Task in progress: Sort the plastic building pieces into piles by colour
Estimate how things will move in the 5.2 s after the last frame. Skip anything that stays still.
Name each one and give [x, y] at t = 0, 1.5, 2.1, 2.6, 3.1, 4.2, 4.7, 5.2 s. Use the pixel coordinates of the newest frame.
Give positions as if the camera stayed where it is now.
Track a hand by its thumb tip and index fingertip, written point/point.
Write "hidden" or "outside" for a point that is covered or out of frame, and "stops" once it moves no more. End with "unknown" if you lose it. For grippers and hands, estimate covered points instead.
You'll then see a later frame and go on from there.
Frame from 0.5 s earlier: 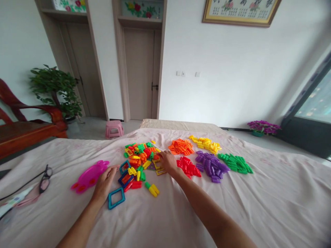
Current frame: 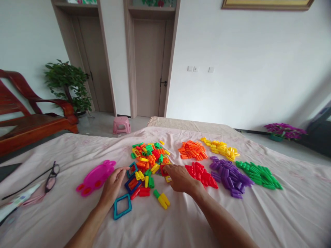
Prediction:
yellow magnetic tiles: [168, 176] [177, 181] [128, 160] [113, 171] [121, 168] stops
dark blue square tile with attached tiles: [133, 183] [133, 183] [133, 183] [133, 183] [133, 185] hidden hidden [140, 167]
left hand: [125, 170]/[128, 169] [168, 175]/[165, 163] [128, 161]/[123, 154] [118, 166]/[110, 159] [129, 177]/[130, 175] unknown
right hand: [171, 181]/[166, 174] [166, 180]/[163, 171] [174, 171]/[170, 162] [170, 173]/[165, 163] stops

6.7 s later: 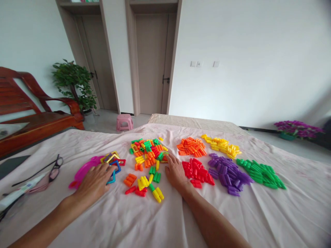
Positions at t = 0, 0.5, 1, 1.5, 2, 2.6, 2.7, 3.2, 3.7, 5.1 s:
red square magnetic tile: hidden [164, 163] [163, 163] [161, 166] [142, 166] [144, 168] [145, 168] [123, 154] hidden [116, 158]
small red magnetic tile: hidden hidden hidden hidden hidden [165, 155] [159, 157] [122, 163] hidden hidden
heap of mixed-colour building pieces: [148, 156] [148, 156] [148, 156] [148, 156] [148, 156] [148, 156] [148, 156] [148, 156] [148, 156] [146, 163]
left hand: [107, 183]/[117, 171] [146, 177]/[150, 175] [149, 171]/[153, 171] [154, 169]/[152, 159] [143, 162]/[143, 160] [145, 166]/[146, 160] [146, 167]/[147, 158] [123, 151]/[123, 147] [131, 159]/[132, 150] [153, 146]/[150, 149]
right hand: [169, 168]/[165, 156] [164, 166]/[165, 161] [168, 158]/[168, 162] [166, 159]/[164, 160] [168, 163]/[167, 160] [169, 158]/[167, 160] [164, 159]/[161, 161] [163, 162]/[160, 161] [162, 167]/[159, 167] [166, 160]/[164, 157]

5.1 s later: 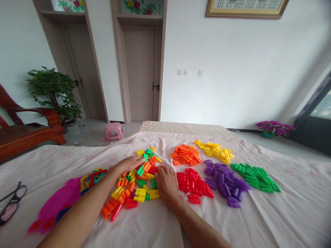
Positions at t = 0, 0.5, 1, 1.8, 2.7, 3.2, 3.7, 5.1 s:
heap of mixed-colour building pieces: [136, 180] [141, 179] [137, 184] [135, 191] [137, 183] stops
yellow building piece: hidden hidden hidden hidden [157, 172] [183, 151] [206, 148] hidden
green building piece: hidden hidden hidden hidden [156, 197] [156, 197] [156, 197] [242, 167]
left hand: [143, 158]/[141, 161] [157, 154]/[157, 150] [157, 157]/[157, 155] [146, 170]/[150, 165] [127, 180]/[127, 170] [123, 182]/[124, 175] stops
right hand: [159, 173]/[156, 169] [158, 175]/[157, 169] [162, 171]/[159, 173] [164, 174]/[159, 168] [163, 174]/[159, 168] [187, 155]/[185, 150] [205, 151]/[203, 147] [239, 166]/[239, 162]

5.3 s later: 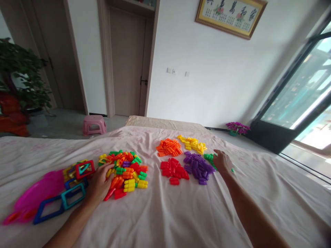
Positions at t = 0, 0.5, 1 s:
right hand: [213, 154]/[213, 150] [149, 175]/[147, 173] [144, 180]/[145, 173]

